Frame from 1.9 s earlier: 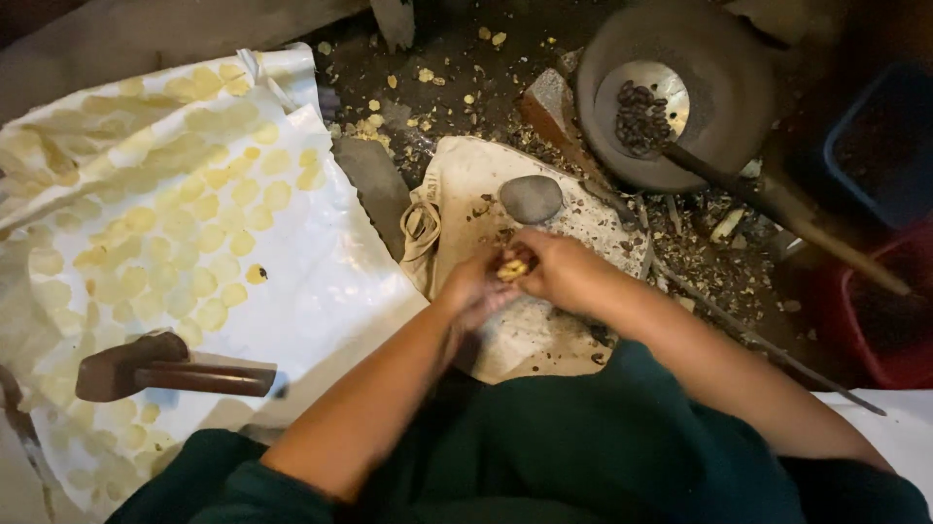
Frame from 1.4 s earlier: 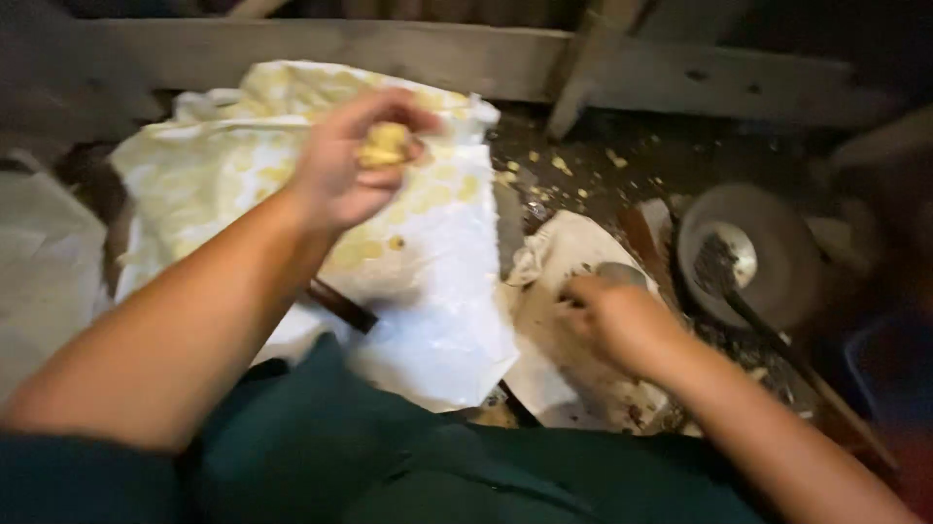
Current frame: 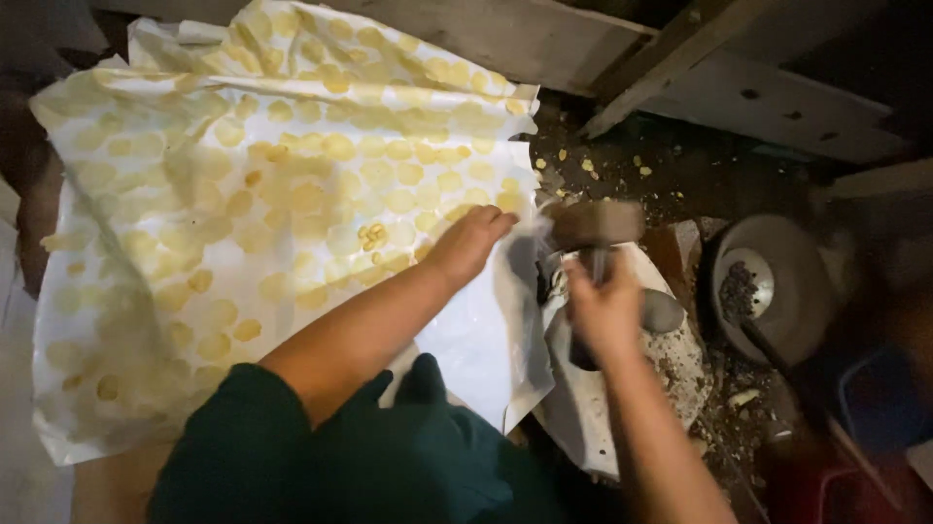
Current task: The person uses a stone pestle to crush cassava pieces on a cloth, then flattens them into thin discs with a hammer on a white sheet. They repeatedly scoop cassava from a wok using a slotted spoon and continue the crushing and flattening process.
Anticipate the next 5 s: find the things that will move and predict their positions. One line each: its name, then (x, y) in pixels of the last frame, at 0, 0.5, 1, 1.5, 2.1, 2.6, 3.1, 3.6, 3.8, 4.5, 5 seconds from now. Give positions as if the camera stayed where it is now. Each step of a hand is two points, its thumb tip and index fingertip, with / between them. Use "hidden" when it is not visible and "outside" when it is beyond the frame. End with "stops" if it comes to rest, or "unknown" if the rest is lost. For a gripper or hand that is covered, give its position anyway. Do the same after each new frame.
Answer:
hammer with dark brown handle: (595, 240) (535, 245) (525, 228) (523, 228) (542, 215) (511, 246) (514, 229) (504, 211) (477, 230) (500, 312) (576, 221)
handful of yellow cassava pieces: (372, 236) (372, 236) (372, 236) (372, 236) (356, 235) (348, 242) (337, 251) stops
left hand: (499, 232)/(511, 217) (426, 219)/(421, 200) (403, 224)/(412, 212) (458, 226)/(469, 198) (370, 238)/(362, 224) (429, 243)/(423, 241) (443, 235)/(439, 222) (359, 246)/(362, 230) (384, 245)/(393, 227) (360, 251)/(360, 240) (440, 243)/(438, 235)
right hand: (567, 268)/(590, 255) (517, 258)/(545, 256) (505, 245)/(537, 231) (509, 252)/(528, 249) (515, 239)/(541, 241) (499, 261)/(522, 258) (496, 255)/(509, 250) (483, 243)/(511, 236) (473, 253)/(496, 247) (490, 326)/(517, 330) (534, 265)/(527, 279)

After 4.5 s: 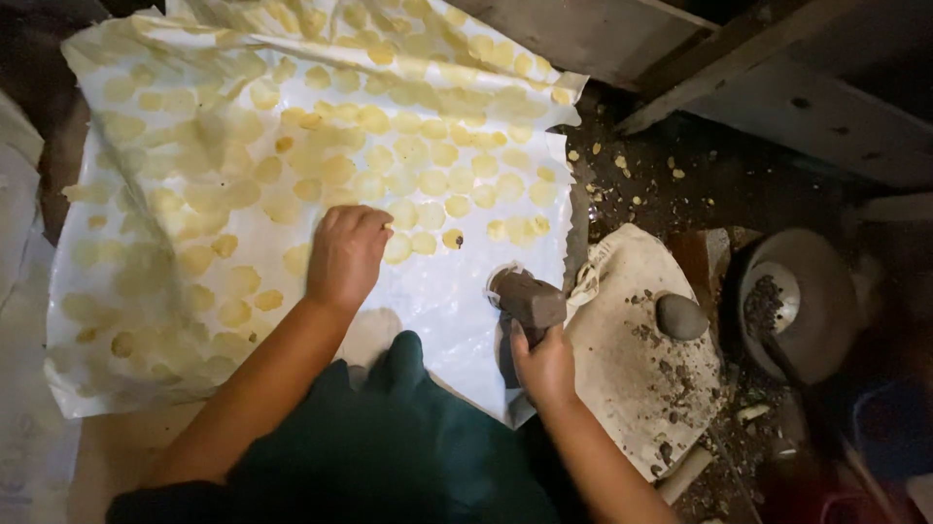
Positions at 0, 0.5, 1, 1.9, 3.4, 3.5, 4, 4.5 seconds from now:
hammer with dark brown handle: (528, 309) (627, 224) (508, 204) (494, 282) (487, 255) (508, 236) (509, 244) (435, 275)
left hand: (391, 232)/(392, 221) (471, 232)/(470, 223) (377, 240)/(378, 229) (392, 254)/(388, 234) (336, 252)/(330, 241) (338, 247)/(331, 240) (409, 282)/(410, 268) (358, 248)/(333, 212)
right hand: (513, 321)/(539, 327) (572, 263)/(562, 277) (496, 234)/(524, 229) (484, 301)/(513, 293) (478, 276)/(502, 271) (487, 272)/(514, 269) (496, 290)/(514, 291) (436, 309)/(465, 289)

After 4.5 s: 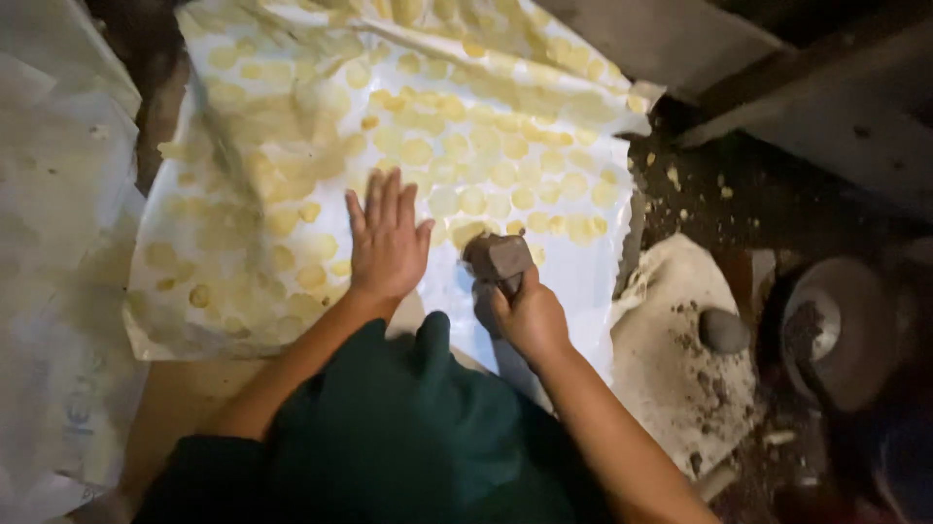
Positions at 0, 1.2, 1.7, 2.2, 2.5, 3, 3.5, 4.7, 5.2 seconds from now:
hammer with dark brown handle: (500, 265) (573, 218) (572, 250) stops
round grey stone pestle: (723, 330) (723, 330) (723, 330) (723, 330) (723, 330) (723, 330) (723, 330) (718, 331) (740, 406)
left hand: (435, 230)/(416, 194) (460, 249)/(431, 201) (443, 260)/(407, 204) (565, 176)/(607, 113) (724, 371)/(752, 362) (683, 417)/(662, 397) (681, 428)/(672, 412) (682, 347)/(684, 363) (666, 390)/(674, 386)
right hand: (496, 297)/(524, 281) (554, 243)/(579, 244) (616, 276)/(627, 271) (662, 367)/(670, 342) (785, 432)/(787, 442) (881, 501)/(862, 488) (816, 359)/(825, 355) (740, 355)/(741, 325) (749, 411)/(760, 389)

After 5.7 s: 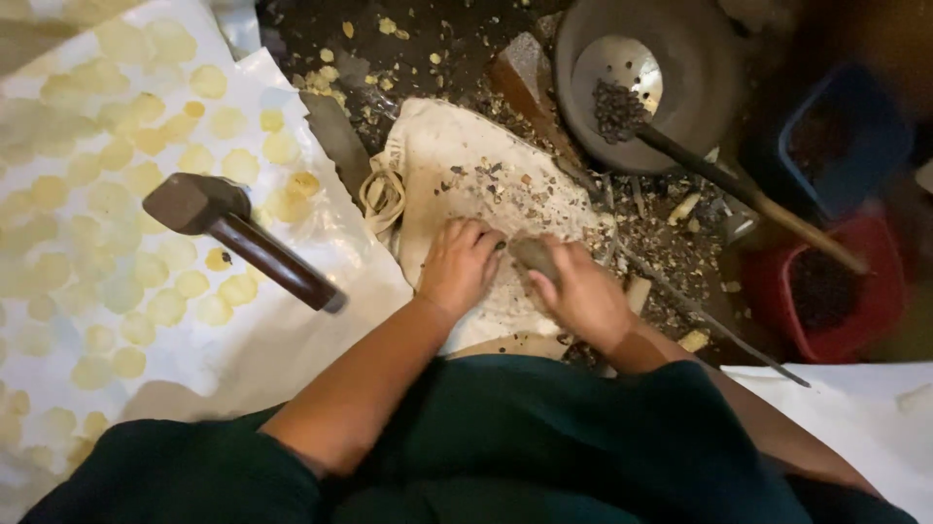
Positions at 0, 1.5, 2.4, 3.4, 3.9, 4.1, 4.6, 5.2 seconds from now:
round grey stone pestle: (535, 258) (542, 237) (540, 237) (527, 214) (504, 250) (544, 221) (521, 231) (527, 235)
left hand: (502, 257)/(505, 238) (496, 247)/(496, 232) (492, 248)/(488, 227) (478, 244)/(477, 227) (481, 234)/(476, 225) (501, 243)/(494, 234) (467, 240)/(473, 226) (499, 249)/(492, 238)
right hand: (532, 277)/(542, 238) (536, 260)/(538, 218) (534, 264)/(544, 229) (524, 236)/(542, 203) (507, 275)/(502, 239) (540, 249)/(550, 210) (514, 249)/(527, 215) (529, 263)/(532, 223)

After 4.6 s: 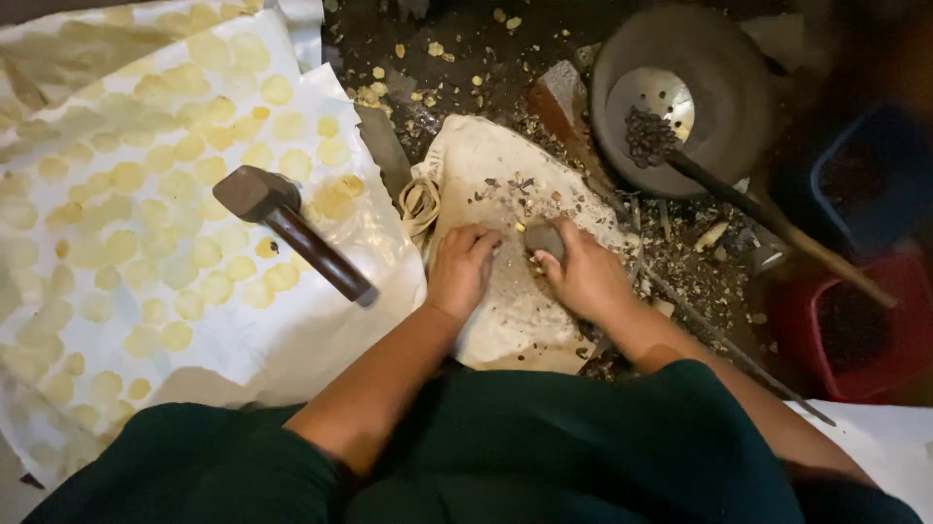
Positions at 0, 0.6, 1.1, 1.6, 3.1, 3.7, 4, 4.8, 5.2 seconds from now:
round grey stone pestle: (544, 242) (550, 246) (545, 241) (546, 243) (589, 232) stops
handful of yellow cassava pieces: (543, 269) (543, 269) (543, 269) (543, 269) (543, 269) (543, 269) (543, 269) (543, 269) (524, 230)
left hand: (492, 246)/(498, 234) (521, 258)/(515, 247) (495, 258)/(505, 247) (522, 258)/(523, 219) (490, 262)/(502, 228) (537, 286)/(532, 283) (532, 286)/(526, 279) (519, 211)/(528, 209) (508, 223)/(514, 218)
right hand: (536, 257)/(551, 226) (550, 271)/(556, 233) (537, 256)/(551, 225) (543, 265)/(550, 231) (553, 295)/(552, 285) (570, 296)/(570, 281) (563, 291)/(573, 280) (552, 302)/(560, 289) (537, 279)/(537, 267)

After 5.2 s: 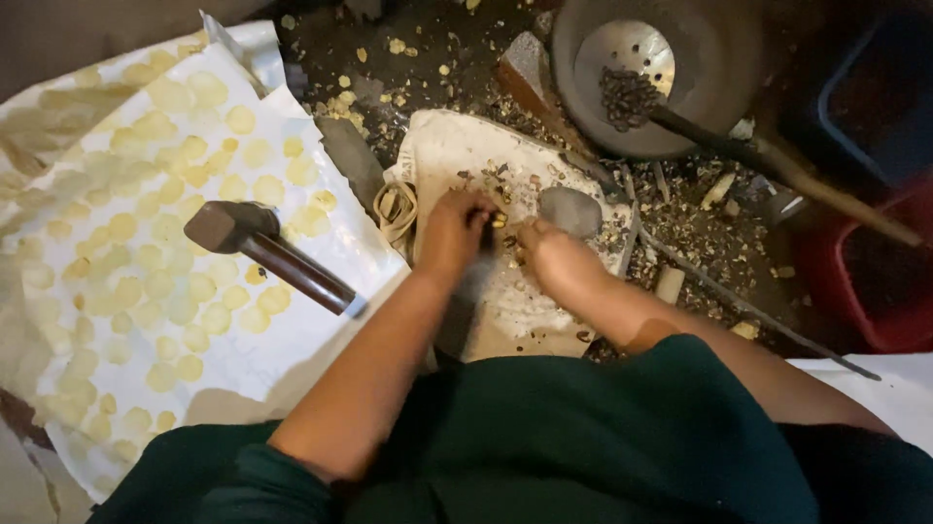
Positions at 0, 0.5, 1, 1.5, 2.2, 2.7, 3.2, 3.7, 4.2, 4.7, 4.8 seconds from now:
hammer with dark brown handle: (264, 250) (264, 250) (264, 250) (264, 250) (264, 250) (279, 251) (201, 277) (180, 329) (223, 318) (148, 327) (164, 325)
handful of yellow cassava pieces: (499, 221) (489, 221) (516, 195) (478, 239) (368, 168) (246, 268) (157, 340) (90, 395) hidden hidden hidden
left hand: (488, 215)/(493, 209) (448, 205)/(464, 203) (419, 192)/(442, 178) (453, 216)/(477, 219) (386, 117)/(401, 138) (116, 354)/(119, 345) (136, 376)/(119, 369) (136, 373)/(123, 374) (153, 352)/(140, 353) (133, 376)/(125, 370) (132, 390)/(119, 384)
right hand: (528, 267)/(527, 255) (508, 233)/(502, 218) (511, 213)/(510, 206) (486, 210)/(479, 201) (508, 179)/(504, 167) (293, 266)/(310, 228) (222, 303)/(244, 278) (210, 349)/(215, 312) (248, 340)/(264, 314) (180, 342)/(190, 309) (184, 341)/(196, 304)

